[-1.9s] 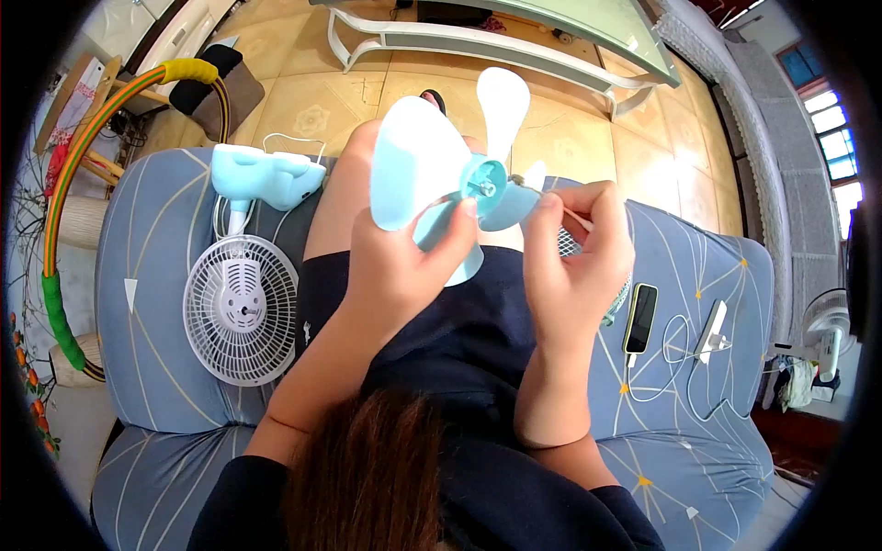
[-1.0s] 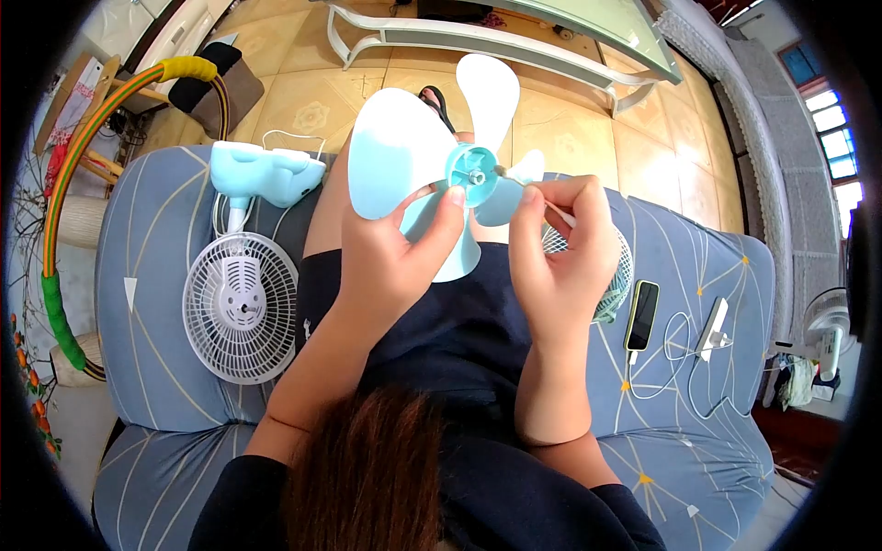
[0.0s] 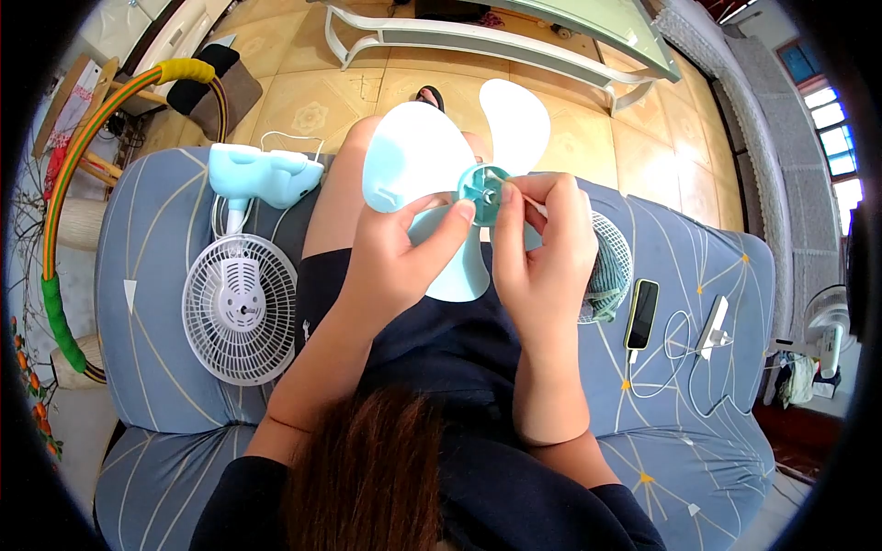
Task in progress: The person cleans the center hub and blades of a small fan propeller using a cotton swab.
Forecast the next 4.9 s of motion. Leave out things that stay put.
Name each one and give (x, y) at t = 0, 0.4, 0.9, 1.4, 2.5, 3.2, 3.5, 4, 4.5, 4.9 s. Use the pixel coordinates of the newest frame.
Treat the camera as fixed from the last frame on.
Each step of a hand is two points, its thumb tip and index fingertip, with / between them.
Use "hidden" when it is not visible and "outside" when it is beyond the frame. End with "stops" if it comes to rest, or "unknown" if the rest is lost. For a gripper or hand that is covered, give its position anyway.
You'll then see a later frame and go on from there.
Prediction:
light blue fan propeller: (484, 193) (481, 190) (483, 191) (486, 194) (458, 168) (481, 187) stops
left hand: (458, 211)/(469, 179) (453, 203)/(469, 177) (451, 206)/(465, 180) (462, 207)/(469, 181) (446, 192)/(441, 155) (439, 199)/(460, 170) (438, 197)/(459, 164) (445, 201)/(460, 165) (452, 207)/(449, 163) (444, 203)/(461, 161)
right hand: (503, 194)/(515, 202) (528, 190)/(535, 194) (523, 190)/(529, 193) (525, 187)/(529, 195) (525, 196)/(536, 206) (513, 193)/(524, 202) (516, 195)/(526, 205) (502, 198)/(516, 206) (502, 197)/(517, 205) (504, 192)/(520, 199)

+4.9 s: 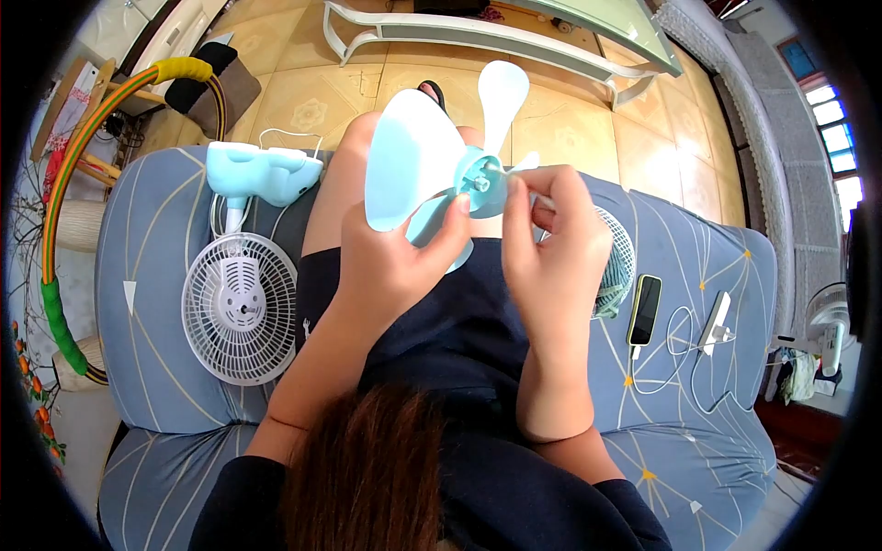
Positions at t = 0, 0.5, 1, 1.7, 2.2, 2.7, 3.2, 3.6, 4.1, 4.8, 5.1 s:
light blue fan propeller: (480, 182) (472, 176) (471, 178) (456, 171) (468, 183) (459, 176) (469, 183) (479, 197) (479, 196) (472, 178) (478, 180)
cotton swab: (529, 190) (512, 193) (510, 197) (525, 191) (513, 203) (522, 196) (522, 187) (508, 198) (522, 190) (493, 210) (494, 209)
left hand: (444, 199)/(461, 156) (439, 190)/(457, 161) (441, 196)/(458, 162) (433, 190)/(438, 172) (447, 201)/(447, 187) (435, 191)/(434, 173) (440, 193)/(445, 172) (457, 212)/(460, 187) (456, 207)/(460, 188) (412, 173)/(423, 141) (428, 182)/(450, 148)
right hand: (506, 187)/(522, 195) (511, 188)/(520, 195) (504, 194)/(513, 204) (522, 187)/(527, 198) (499, 201)/(514, 212) (520, 190)/(520, 199) (516, 185)/(523, 195) (491, 201)/(502, 201) (516, 184)/(516, 194) (483, 207)/(493, 206) (482, 199)/(489, 202)

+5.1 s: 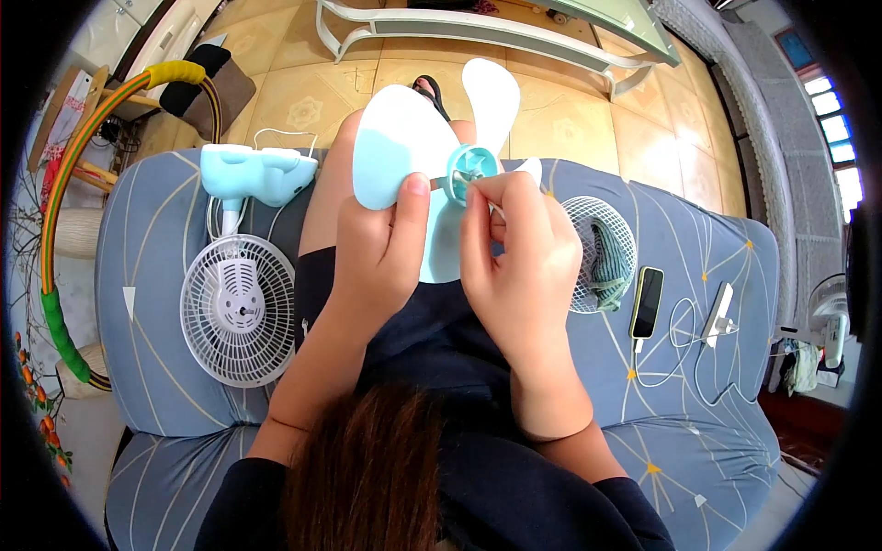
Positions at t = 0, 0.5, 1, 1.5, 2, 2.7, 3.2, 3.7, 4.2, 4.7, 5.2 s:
light blue fan propeller: (471, 175) (465, 171) (439, 155) (453, 161) (458, 165) (464, 170) (464, 171) (465, 172) (464, 173) (458, 163) (444, 160)
cotton swab: (489, 204) (484, 202) (543, 168) (543, 161) (551, 162) (548, 172) (524, 175) (523, 183) (506, 198) (500, 175) (474, 186)
left hand: (420, 178)/(442, 142) (408, 171)/(430, 159) (382, 148)/(419, 153) (393, 146)/(437, 151) (395, 162)/(438, 157) (404, 158)/(433, 129) (405, 162)/(435, 133) (410, 167)/(424, 129) (409, 177)/(430, 137) (397, 175)/(419, 132) (384, 172)/(423, 133)
right hand: (476, 194)/(484, 197) (472, 192)/(477, 197) (544, 163)/(537, 166) (559, 160)/(545, 170) (555, 159)/(546, 158) (542, 171)/(548, 159) (521, 182)/(533, 173) (519, 191)/(528, 184) (494, 192)/(503, 193) (491, 180)/(509, 184) (473, 181)/(482, 180)

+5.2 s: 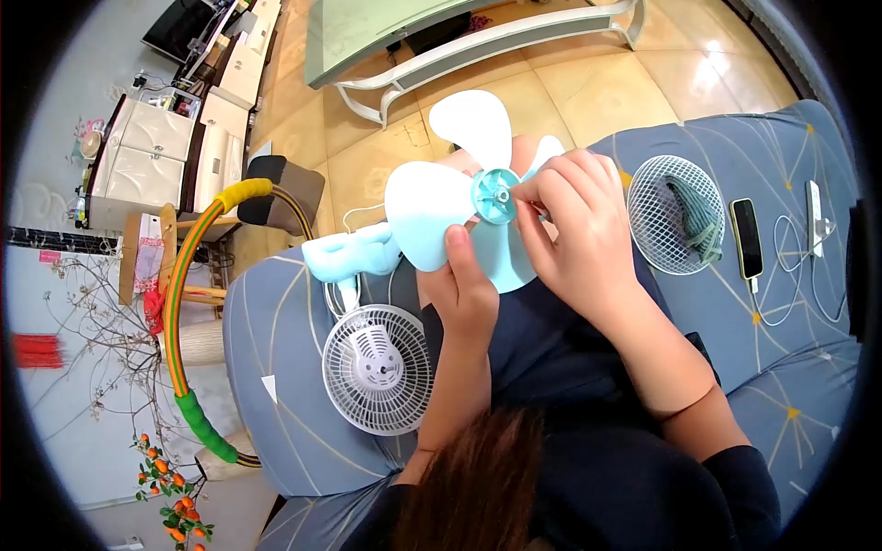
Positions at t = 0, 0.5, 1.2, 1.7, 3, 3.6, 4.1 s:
light blue fan propeller: (496, 196) (505, 199) (512, 204) (509, 209) (490, 205) (503, 208) (509, 212)
cotton swab: (531, 205) (538, 202) (552, 205) (541, 212) (559, 193) (554, 197) (522, 208)
left hand: (453, 225)/(472, 180) (451, 224)/(472, 198) (476, 229)/(486, 196) (465, 239)/(470, 194) (434, 225)/(452, 183) (448, 228)/(449, 183) (462, 232)/(474, 193)
right hand: (528, 201)/(533, 198) (537, 208)/(545, 202) (549, 202)/(558, 204) (541, 212)/(553, 215) (554, 193)/(562, 201) (550, 199)/(562, 199) (532, 212)/(544, 207)

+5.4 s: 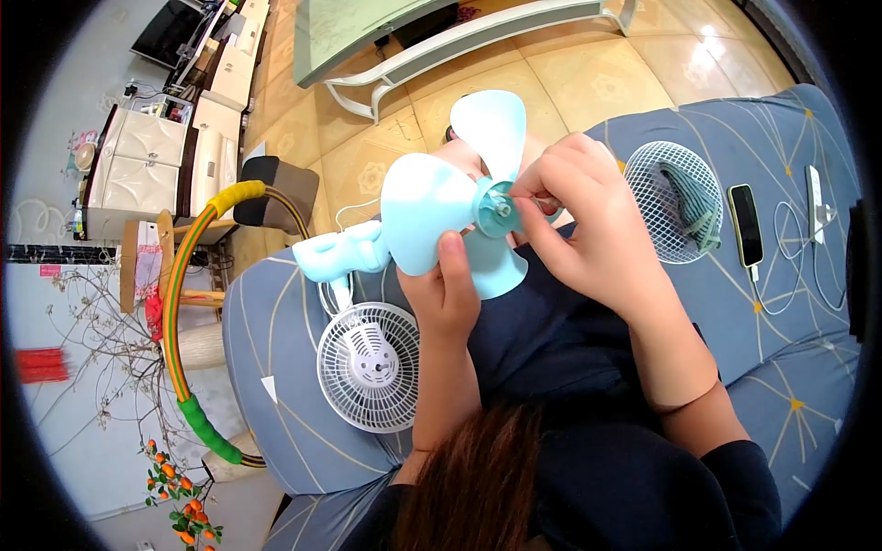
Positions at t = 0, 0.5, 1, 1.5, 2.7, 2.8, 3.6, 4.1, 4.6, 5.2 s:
light blue fan propeller: (496, 207) (491, 199) (493, 197) (502, 199) (511, 223) (513, 225) (513, 226) (522, 219) (525, 220) (527, 225)
cotton swab: (531, 200) (528, 196) (533, 190) (538, 191) (557, 153) (562, 150) (563, 161) (558, 167) (551, 189) (535, 195)
left hand: (449, 236)/(460, 189) (444, 225)/(468, 209) (449, 222)/(471, 210) (458, 224)/(473, 213) (444, 225)/(473, 213) (445, 227)/(471, 211) (441, 226)/(467, 200) (465, 229)/(471, 199) (472, 231)/(448, 187) (477, 229)/(448, 183)
right hand: (529, 199)/(537, 201) (527, 200)/(540, 204) (532, 196)/(546, 199) (529, 191)/(546, 194) (566, 165)/(565, 158) (567, 164)/(568, 155) (569, 169)/(574, 160) (562, 178)/(565, 171) (551, 192)/(560, 193) (541, 199)/(554, 200)

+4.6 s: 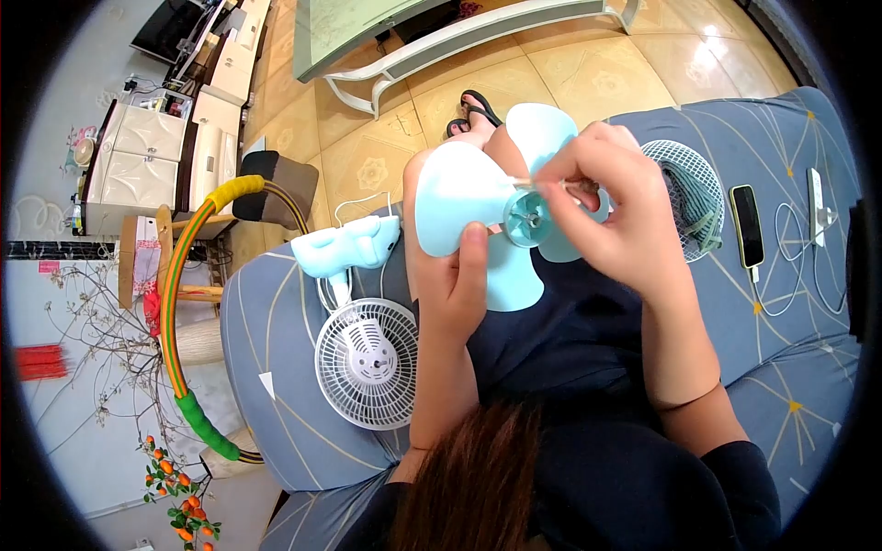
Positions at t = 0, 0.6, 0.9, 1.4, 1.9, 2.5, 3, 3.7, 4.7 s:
light blue fan propeller: (526, 216) (528, 221) (530, 223) (526, 221) (521, 214) (518, 205) (515, 206) (518, 205) (503, 198)
cotton swab: (554, 185) (538, 191) (534, 190) (539, 201) (548, 184) (566, 177) (543, 193) (538, 188) (533, 189)
left hand: (473, 227)/(449, 182) (478, 225)/(449, 178) (479, 224)/(497, 207) (476, 223)/(461, 187) (471, 225)/(436, 174) (457, 213)/(471, 195) (458, 215)/(470, 180) (462, 218)/(480, 208) (447, 211)/(488, 194)
right hand: (554, 188)/(563, 189) (544, 195)/(557, 196) (539, 198)/(553, 199) (549, 207)/(551, 208) (556, 187)/(560, 189) (558, 185)/(571, 183) (552, 201)/(561, 200) (552, 195)/(570, 199) (543, 197)/(554, 198)

